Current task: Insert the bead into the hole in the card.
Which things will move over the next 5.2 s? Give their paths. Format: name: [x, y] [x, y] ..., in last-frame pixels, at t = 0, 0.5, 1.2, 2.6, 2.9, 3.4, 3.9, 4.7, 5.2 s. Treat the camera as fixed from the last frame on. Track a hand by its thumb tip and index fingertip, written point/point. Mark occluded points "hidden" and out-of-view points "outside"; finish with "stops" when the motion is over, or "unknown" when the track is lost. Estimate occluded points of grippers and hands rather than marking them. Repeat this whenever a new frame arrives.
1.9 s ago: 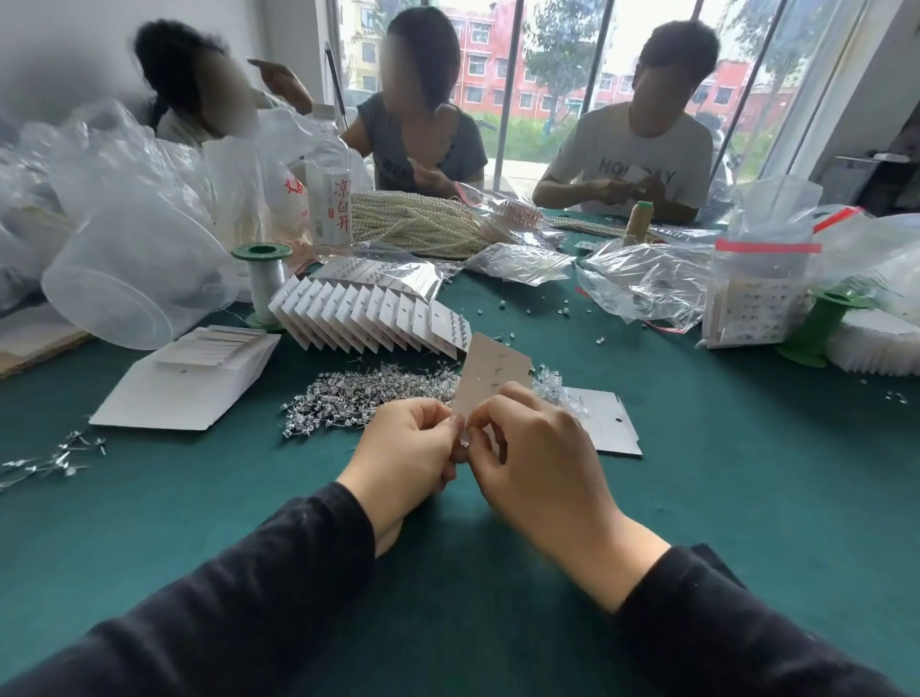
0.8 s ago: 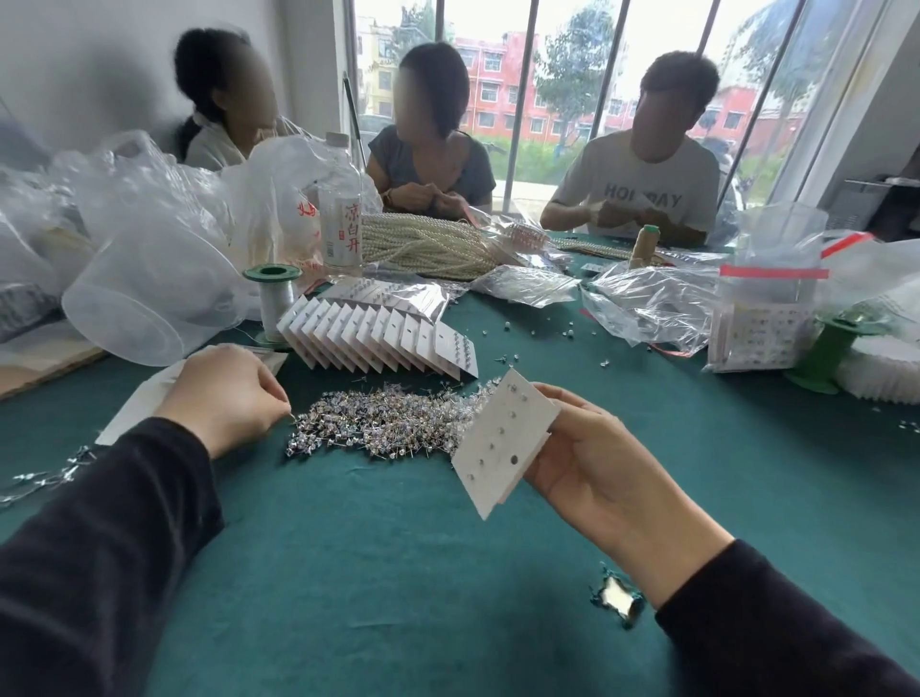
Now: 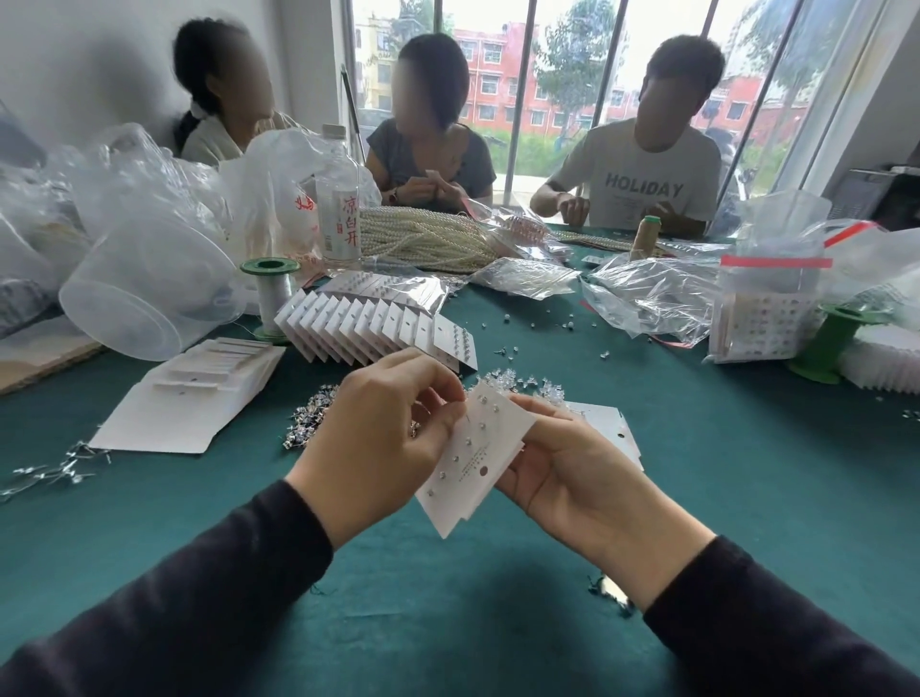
white earring display card: [471, 457] [467, 462] [473, 458] [416, 436] [412, 444] [427, 453] stops
left hand: [455, 407]/[463, 405] [453, 410]/[461, 408] [497, 424]/[473, 410] [435, 415]/[443, 411] [434, 424]/[434, 419] [450, 432]/[444, 426] [453, 432]/[444, 429] stops
right hand: [488, 420]/[469, 402] [487, 424]/[456, 409] [488, 423]/[461, 411] [463, 427]/[441, 416] [522, 434]/[519, 426] [532, 414]/[526, 414] [536, 408]/[529, 408] [472, 423]/[466, 425] [463, 431]/[465, 437]

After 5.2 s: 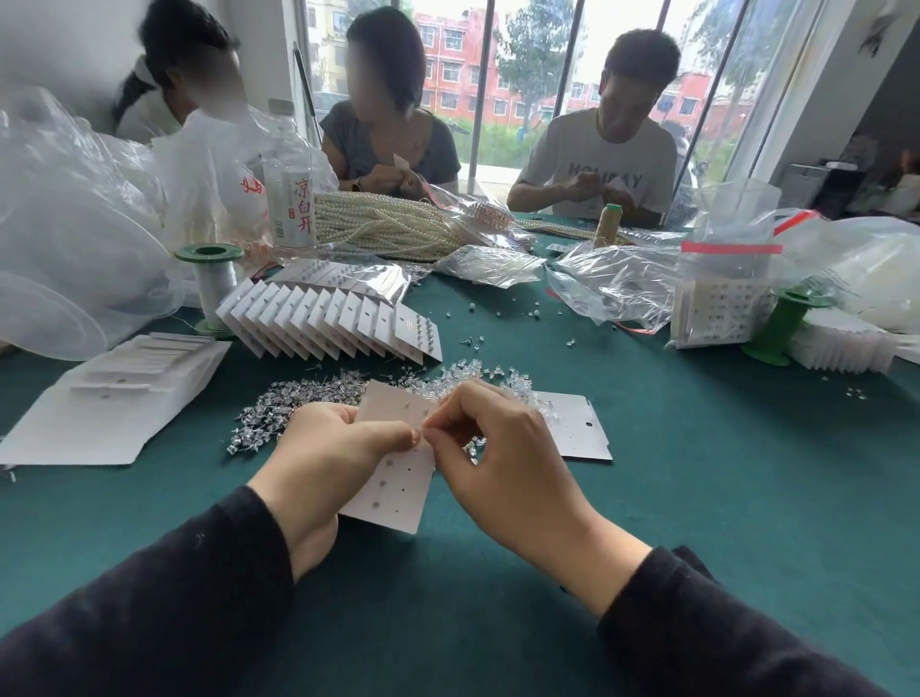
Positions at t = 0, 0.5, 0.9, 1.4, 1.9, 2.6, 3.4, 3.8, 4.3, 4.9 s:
white earring display card: [390, 458] [391, 460] [391, 461] [388, 469] [385, 465] [380, 472] [496, 407] [489, 416] [486, 421] [475, 436]
left hand: [421, 433]/[411, 431] [422, 436]/[415, 436] [422, 439]/[418, 438] [419, 447]/[416, 444] [417, 442]/[410, 447] [413, 448]/[409, 445] [273, 449]/[260, 432] [262, 431]/[258, 439] [265, 403]/[271, 416] [442, 454]/[441, 448]
right hand: [427, 427]/[429, 433] [433, 428]/[437, 436] [433, 431]/[437, 439] [424, 435]/[429, 444] [422, 435]/[426, 440] [423, 444]/[420, 447] [469, 407]/[459, 384] [468, 405]/[447, 399] [467, 408]/[439, 406] [445, 429]/[401, 414]

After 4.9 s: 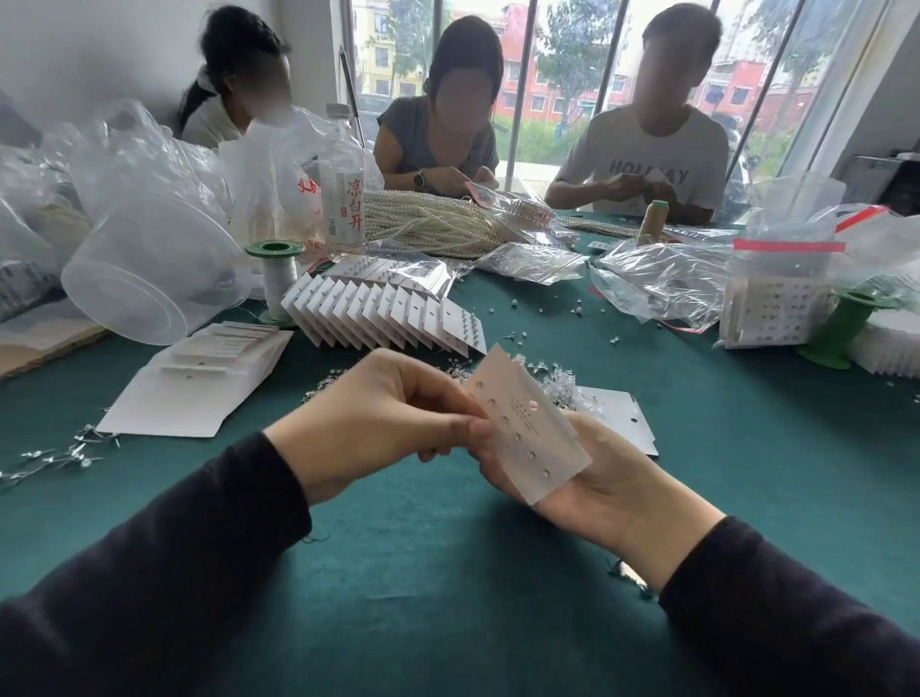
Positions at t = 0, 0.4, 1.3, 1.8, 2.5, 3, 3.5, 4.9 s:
white earring display card: [526, 424] [524, 416] [490, 418] [465, 421] [456, 418] [445, 421] [456, 434] [456, 434]
left hand: [497, 438]/[494, 434] [488, 437]/[495, 436] [508, 430]/[526, 419] [474, 422]/[496, 404] [470, 406]/[470, 405] [466, 412]/[461, 403] [478, 420]/[474, 411] [474, 421]/[477, 411]
right hand: [499, 416]/[455, 401] [512, 406]/[469, 399] [502, 379]/[481, 407] [491, 394]/[474, 376] [483, 396]/[466, 391] [530, 421]/[528, 410] [526, 409]/[522, 411] [479, 418]/[478, 413]

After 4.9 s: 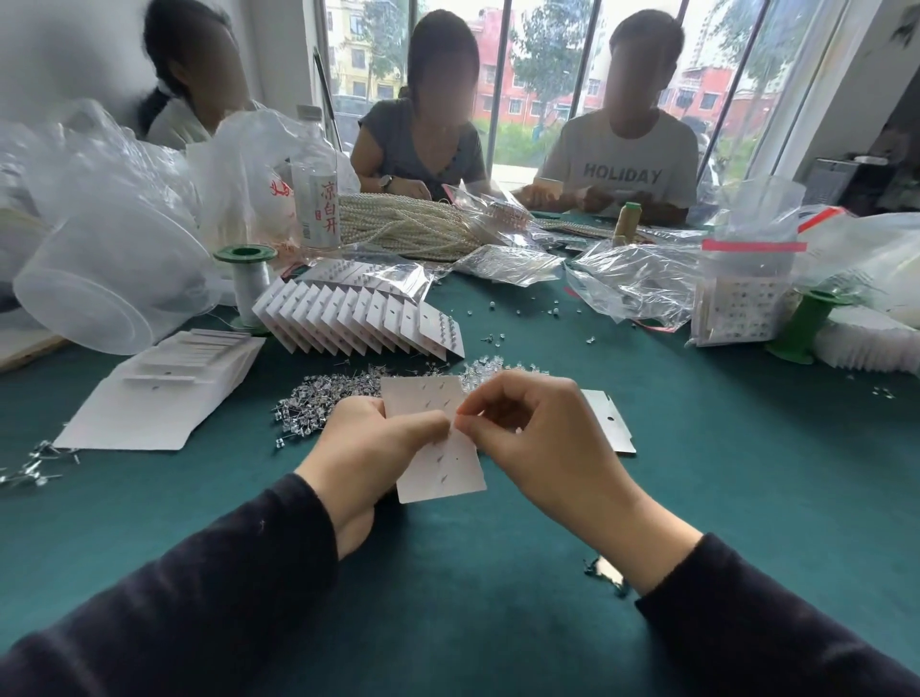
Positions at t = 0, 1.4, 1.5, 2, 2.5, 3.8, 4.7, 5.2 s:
white earring display card: [433, 438] [432, 440] [432, 441] [432, 442] [427, 445] [427, 445] [514, 376] [522, 381]
left hand: [451, 425]/[454, 414] [453, 429]/[454, 421] [455, 429]/[454, 421] [460, 431]/[461, 423] [458, 429]/[457, 425] [455, 433]/[466, 434] [277, 454]/[268, 440] [346, 407]/[332, 417]
right hand: [455, 421]/[454, 416] [455, 421]/[445, 420] [453, 420]/[446, 421] [459, 425]/[449, 429] [458, 427]/[444, 437] [454, 433]/[448, 442] [496, 397]/[487, 373] [503, 396]/[496, 377]

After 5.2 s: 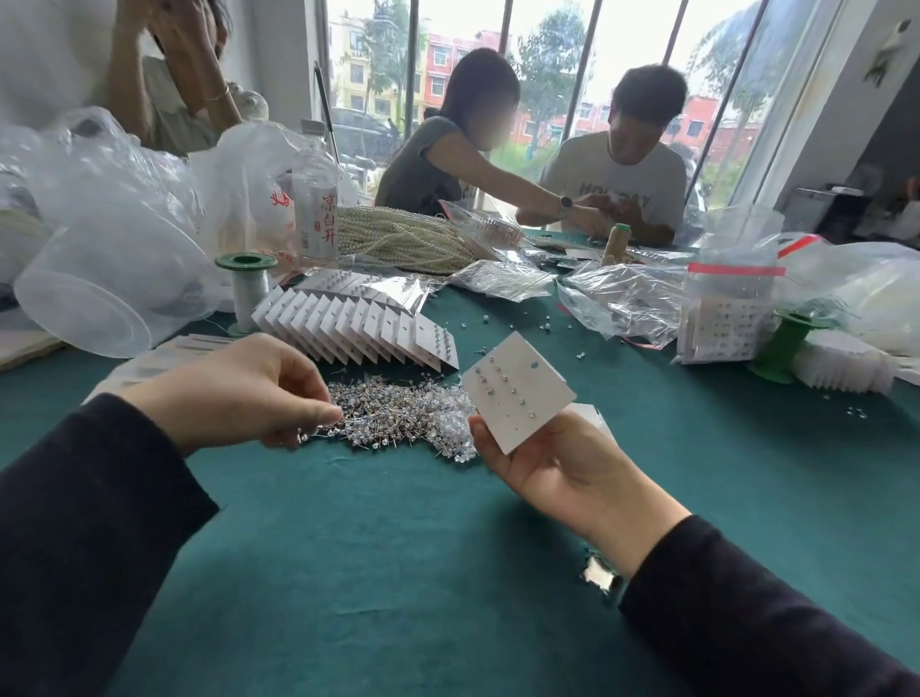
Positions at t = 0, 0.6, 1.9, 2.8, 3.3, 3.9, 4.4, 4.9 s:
white earring display card: [516, 392] [509, 396] [494, 411] [476, 401] [436, 384] [424, 405] [429, 407] [433, 414]
left hand: [345, 414]/[331, 423] [426, 430]/[426, 423] [466, 422]/[475, 427] [469, 436]/[475, 435] [429, 406]/[435, 410] [420, 422]/[424, 425] [424, 421]/[426, 426] [434, 427]/[440, 429]
right hand: [497, 407]/[492, 388] [496, 412]/[472, 389] [461, 427]/[436, 398] [457, 429]/[468, 421] [472, 414]/[459, 401] [477, 456]/[491, 458] [503, 420]/[483, 421] [449, 430]/[442, 431]

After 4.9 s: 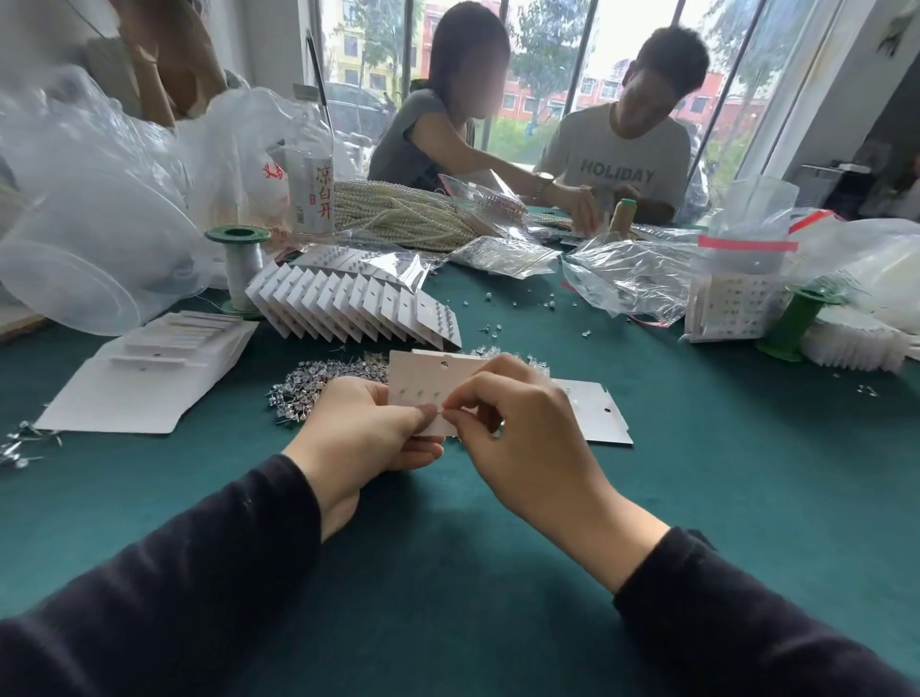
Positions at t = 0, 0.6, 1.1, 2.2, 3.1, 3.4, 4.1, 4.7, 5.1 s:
white earring display card: [437, 392] [435, 394] [435, 402] [434, 396] [433, 389] [425, 394] [503, 361] [474, 371] [453, 395]
left hand: [438, 406]/[444, 409] [434, 410]/[446, 420] [434, 418]/[450, 430] [427, 412]/[450, 421] [425, 400]/[443, 410] [421, 404]/[439, 421] [310, 402]/[308, 406] [427, 366]/[431, 360] [471, 365]/[467, 369]
right hand: [453, 409]/[447, 410] [444, 416]/[447, 424] [450, 427]/[450, 435] [445, 416]/[444, 418] [455, 405]/[447, 407] [447, 415]/[440, 418] [507, 366]/[491, 350] [489, 394]/[462, 369] [450, 416]/[437, 388]

